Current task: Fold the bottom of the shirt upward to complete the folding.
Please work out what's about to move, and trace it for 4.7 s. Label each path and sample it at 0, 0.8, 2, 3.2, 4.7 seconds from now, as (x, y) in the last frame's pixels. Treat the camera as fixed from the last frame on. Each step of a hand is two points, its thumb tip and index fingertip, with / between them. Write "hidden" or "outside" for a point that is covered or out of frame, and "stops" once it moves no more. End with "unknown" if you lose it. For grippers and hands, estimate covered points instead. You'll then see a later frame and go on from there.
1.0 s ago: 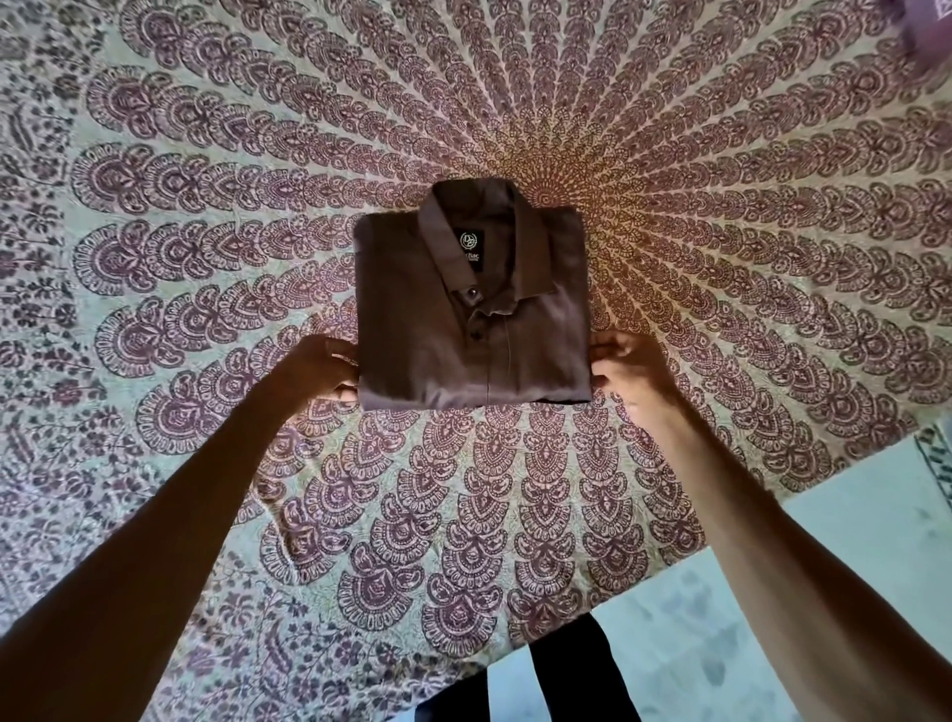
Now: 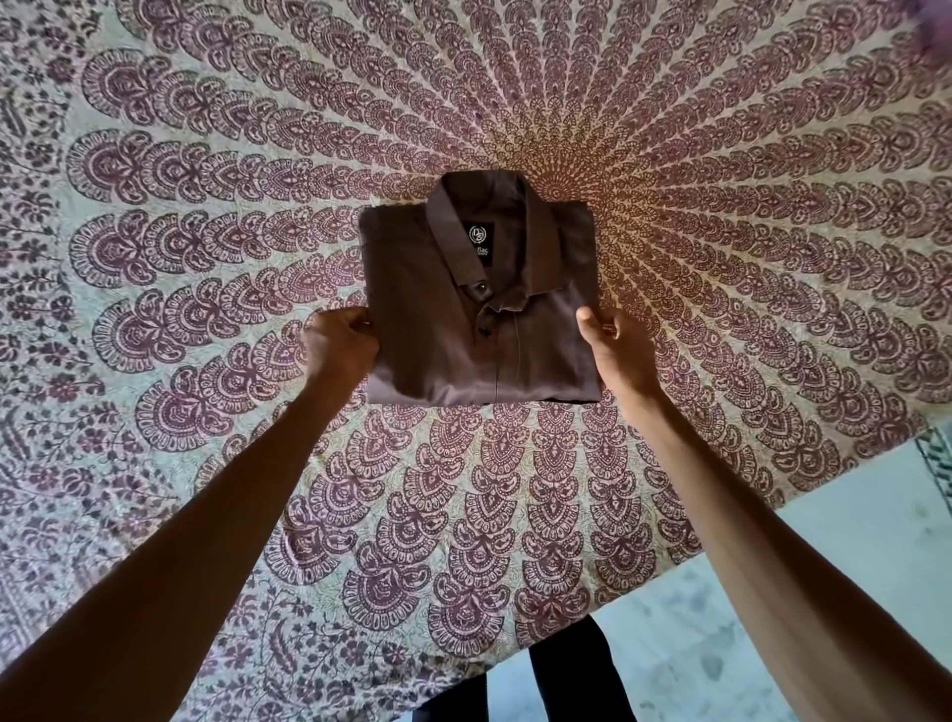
folded brown collared shirt: (480, 304) (483, 302) (480, 284) (482, 291) outside
left hand: (366, 336)/(378, 321) (357, 318)/(372, 314) (370, 213)/(338, 213) (385, 233)/(384, 251) outside
right hand: (580, 305)/(586, 337) (590, 262)/(592, 281) (581, 208)/(597, 209) (566, 237)/(563, 262) outside/(153, 696)

